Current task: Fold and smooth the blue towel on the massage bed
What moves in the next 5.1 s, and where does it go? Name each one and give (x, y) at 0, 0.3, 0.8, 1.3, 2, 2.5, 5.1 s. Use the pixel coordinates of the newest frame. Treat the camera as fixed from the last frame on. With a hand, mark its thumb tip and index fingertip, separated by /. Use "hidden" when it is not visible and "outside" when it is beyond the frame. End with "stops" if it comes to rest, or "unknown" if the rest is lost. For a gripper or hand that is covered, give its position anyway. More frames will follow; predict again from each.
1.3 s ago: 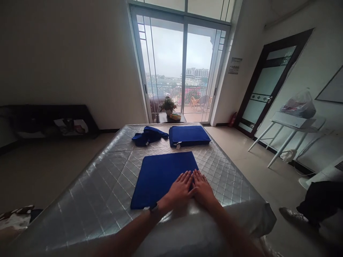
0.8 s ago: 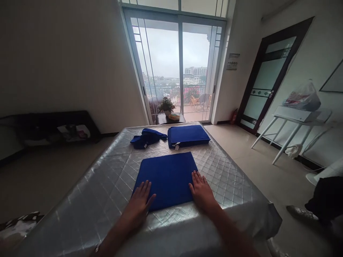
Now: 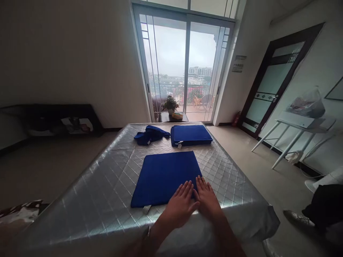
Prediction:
blue towel with white tag: (169, 176) (169, 176) (169, 176) (170, 175) (169, 175) (169, 175) (191, 161)
left hand: (196, 203)/(194, 185) (170, 204)/(168, 189) (135, 211)/(134, 211) (149, 201)/(144, 206) (150, 206)/(146, 203) (140, 201)/(142, 200) (161, 125)/(162, 125)
right hand: (195, 190)/(196, 178) (194, 189)/(196, 178) (199, 195)/(195, 192) (200, 195)/(198, 194) (204, 192)/(197, 192) (203, 192)/(197, 189) (221, 126)/(218, 128)

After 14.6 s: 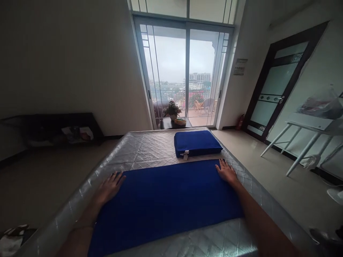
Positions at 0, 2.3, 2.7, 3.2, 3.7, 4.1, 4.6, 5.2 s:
left hand: (122, 179)/(122, 172) (140, 167)/(134, 166) (176, 173)/(171, 165) (133, 174)/(129, 169) (128, 174)/(122, 169) (127, 174)/(122, 169) (126, 175)/(122, 169) (139, 169)/(132, 164)
right hand: (217, 165)/(220, 159) (215, 164)/(218, 159) (215, 164)/(218, 159) (215, 165)/(218, 159) (210, 165)/(211, 159) (170, 171)/(173, 164) (210, 166)/(214, 159) unknown

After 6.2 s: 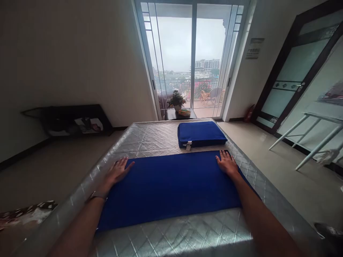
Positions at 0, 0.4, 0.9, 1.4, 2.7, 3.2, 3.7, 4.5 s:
left hand: (133, 163)/(127, 157) (133, 163)/(127, 157) (133, 162)/(128, 157) (133, 163)/(128, 157) (130, 176)/(121, 169) (128, 177)/(118, 170) (126, 178)/(118, 170) (183, 189)/(179, 174)

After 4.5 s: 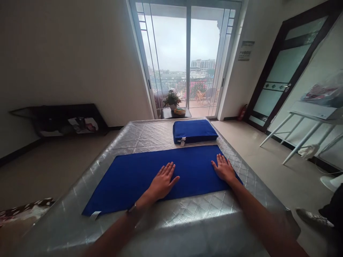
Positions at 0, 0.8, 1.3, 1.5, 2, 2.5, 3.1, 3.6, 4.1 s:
left hand: (177, 178)/(174, 166) (114, 195)/(105, 185) (178, 176)/(178, 171) (177, 176)/(179, 172) (175, 177)/(177, 173) (171, 174)/(171, 170) (168, 185)/(166, 171) (105, 204)/(108, 192) (136, 186)/(134, 175)
right hand: (213, 162)/(218, 155) (214, 161)/(218, 155) (122, 214)/(133, 208) (129, 217)/(135, 210) (126, 219)/(132, 216) (132, 210)/(135, 209) (170, 180)/(175, 168) (224, 178)/(228, 168) (200, 174)/(201, 164)

